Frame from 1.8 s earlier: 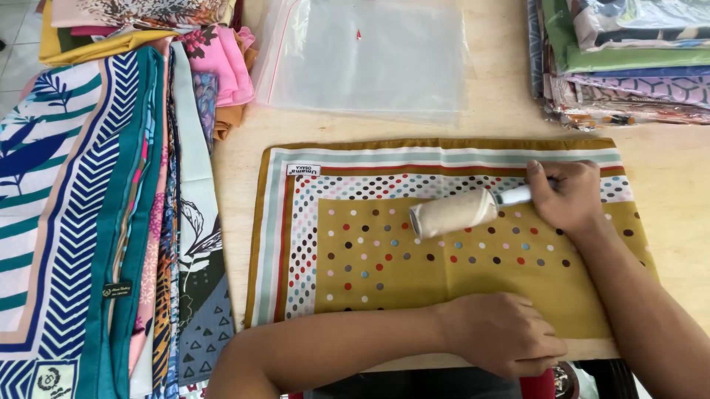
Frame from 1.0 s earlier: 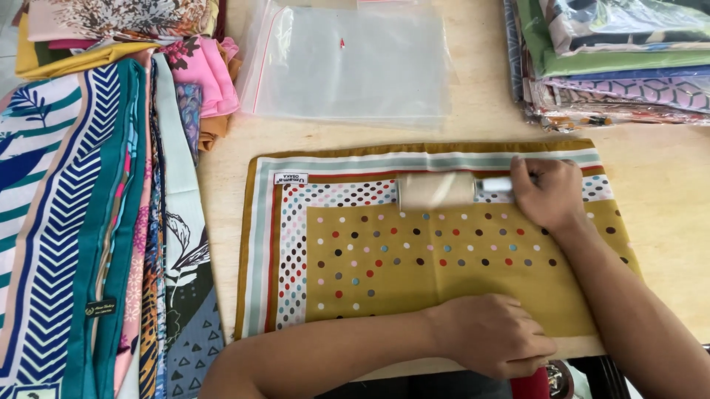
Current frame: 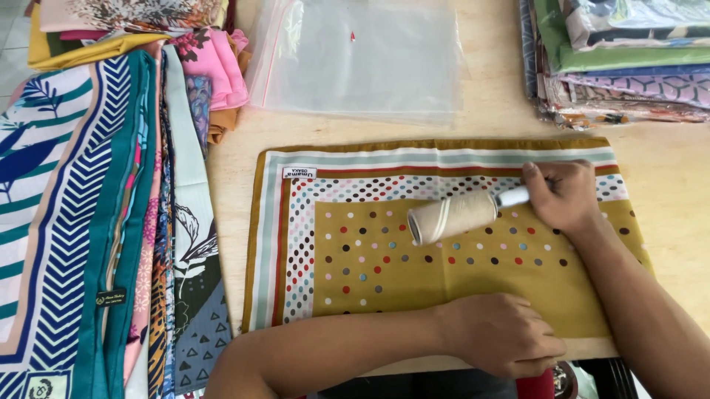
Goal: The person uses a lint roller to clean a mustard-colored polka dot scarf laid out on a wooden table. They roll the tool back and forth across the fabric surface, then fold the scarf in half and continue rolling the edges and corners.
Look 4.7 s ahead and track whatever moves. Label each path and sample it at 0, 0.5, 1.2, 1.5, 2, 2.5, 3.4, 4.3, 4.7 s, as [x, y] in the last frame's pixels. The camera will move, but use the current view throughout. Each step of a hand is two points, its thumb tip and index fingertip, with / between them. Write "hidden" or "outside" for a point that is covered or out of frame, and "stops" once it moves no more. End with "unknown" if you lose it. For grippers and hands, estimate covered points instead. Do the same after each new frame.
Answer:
lint roller with white handle: [466, 213] [458, 200] [467, 205] [464, 191] [459, 191] [465, 165] [474, 218] [487, 168] [501, 149]
right hand: [528, 164]/[526, 192] [528, 160]/[548, 197] [534, 159]/[531, 192] [533, 160]/[556, 201] [531, 158]/[554, 194] [542, 153]/[556, 192] [532, 165]/[552, 200] [565, 146]/[557, 177] [581, 144]/[587, 181]

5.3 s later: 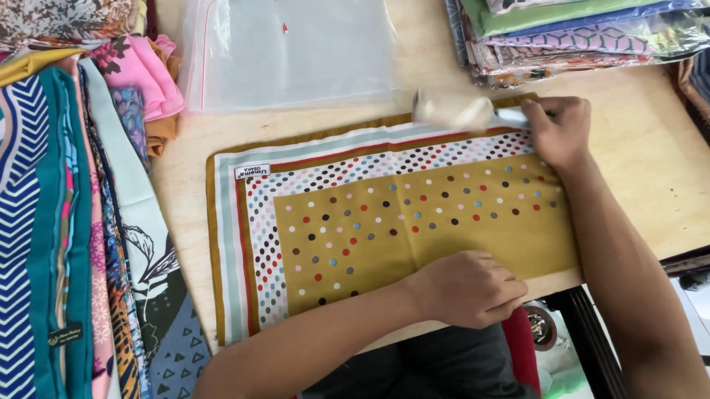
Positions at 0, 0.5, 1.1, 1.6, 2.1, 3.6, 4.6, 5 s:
lint roller with white handle: [466, 112] [501, 140] [522, 147] [531, 121] [548, 104] [548, 188] [562, 210] [560, 218]
left hand: [519, 302]/[498, 301] [520, 299]/[496, 299] [520, 299]/[497, 299] [523, 298]/[498, 296] [529, 287]/[515, 289] [483, 140]/[483, 142] stops
right hand: [530, 102]/[547, 133] [558, 103]/[575, 129] [580, 109]/[598, 134] [605, 102]/[620, 124] [637, 92]/[636, 122] [615, 166]/[619, 195] [642, 162]/[623, 181] [645, 159]/[622, 185]

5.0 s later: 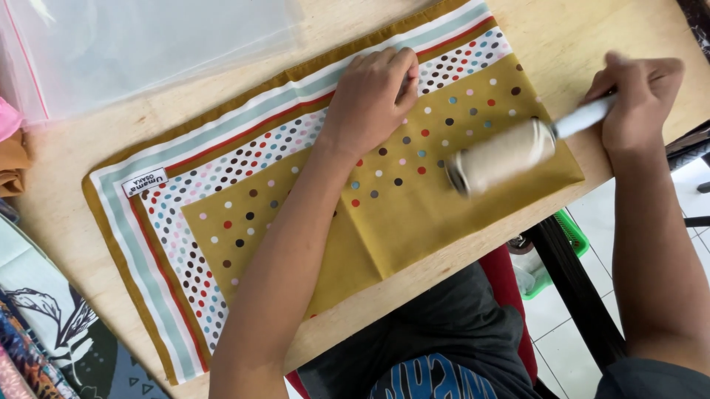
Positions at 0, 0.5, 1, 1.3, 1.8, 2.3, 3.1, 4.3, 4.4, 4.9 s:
lint roller with white handle: [517, 149] [502, 106] [504, 140] [502, 109] [511, 159] [521, 168] [509, 142] [519, 157] [500, 124] [522, 169]
right hand: [608, 57]/[583, 95] [613, 45]/[583, 85] [588, 60]/[575, 98] [603, 51]/[583, 93] [572, 72]/[589, 116] [582, 69]/[581, 103] [579, 70]/[593, 111] [590, 67]/[584, 105] [588, 60]/[588, 100] [582, 73]/[581, 110]

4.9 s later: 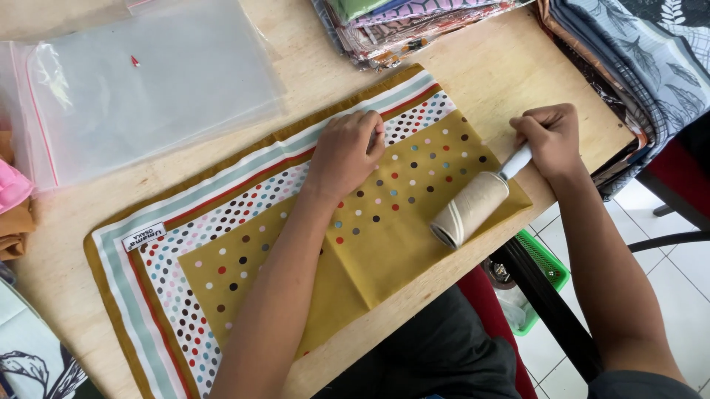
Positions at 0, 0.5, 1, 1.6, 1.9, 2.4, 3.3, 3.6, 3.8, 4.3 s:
lint roller with white handle: [480, 199] [458, 158] [484, 205] [456, 153] [466, 167] [461, 164] hidden hidden hidden [480, 137]
left hand: [378, 134]/[378, 138] [382, 134]/[377, 137] [382, 134]/[377, 137] [379, 136]/[379, 138] [378, 134]/[379, 138] [379, 134]/[379, 138] [378, 139]/[378, 117] [377, 136]/[379, 136] [374, 134]/[375, 140] [374, 134]/[373, 140]
right hand: [511, 121]/[517, 148] [521, 108]/[520, 137] [514, 122]/[517, 146] [518, 107]/[520, 139] [527, 106]/[522, 135] [520, 114]/[524, 144] unknown

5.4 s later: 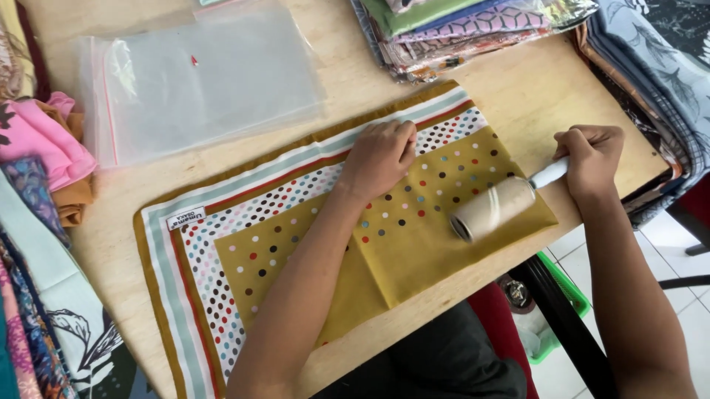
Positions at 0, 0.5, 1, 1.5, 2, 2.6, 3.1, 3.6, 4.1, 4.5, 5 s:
lint roller with white handle: [504, 203] [493, 174] [493, 188] [505, 200] [500, 201] [491, 178] [502, 206] [496, 179] [523, 135] [502, 135] [513, 137]
left hand: [409, 143]/[409, 149] [410, 143]/[410, 148] [410, 144]/[410, 148] [410, 144]/[411, 148] [410, 143]/[410, 149] [409, 143]/[408, 150] [405, 143]/[405, 152] [407, 143]/[406, 152] [422, 151]/[421, 147] [478, 178]/[467, 183] [556, 244]/[544, 245]
right hand: [560, 134]/[553, 157] [561, 126]/[556, 154] [554, 134]/[559, 163] [555, 136]/[565, 165] [547, 142]/[554, 167] [553, 133]/[559, 161] [545, 141]/[554, 167] [559, 130]/[563, 159] [593, 82]/[582, 107] [565, 82]/[558, 110] [558, 102]/[581, 118]

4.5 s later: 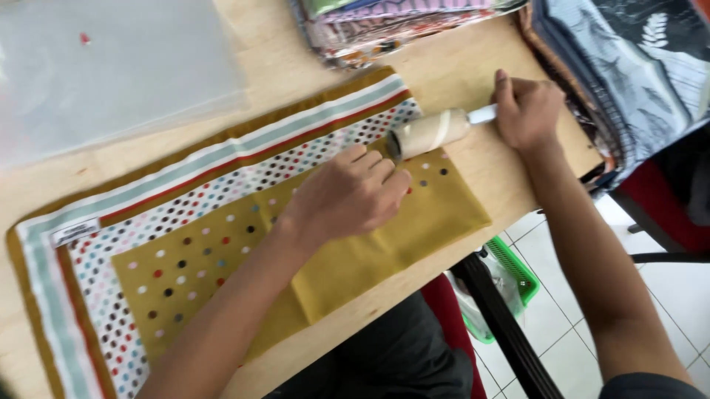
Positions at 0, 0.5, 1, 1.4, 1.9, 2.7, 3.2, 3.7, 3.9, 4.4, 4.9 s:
lint roller with white handle: [440, 129] [450, 132] [437, 121] [423, 96] [422, 81] [420, 81] [420, 79] [443, 121] [430, 97] [432, 63] [441, 103]
left hand: [398, 184]/[386, 189] [481, 250]/[470, 252] [485, 253]/[471, 256] [480, 252]/[466, 255] [476, 252]/[464, 258] [476, 252]/[463, 258] [477, 253]/[466, 257] [467, 243]/[465, 255] [470, 239]/[464, 255] [470, 242]/[465, 253] [464, 244]/[462, 256]
right hand: [501, 72]/[496, 102] [494, 94]/[516, 112] [486, 81]/[509, 95] [487, 65]/[504, 83] [492, 56]/[510, 77] [490, 51]/[505, 77] [487, 47]/[499, 78] [492, 72]/[505, 85] [494, 59]/[502, 76] [496, 38]/[502, 73] [494, 53]/[493, 85]

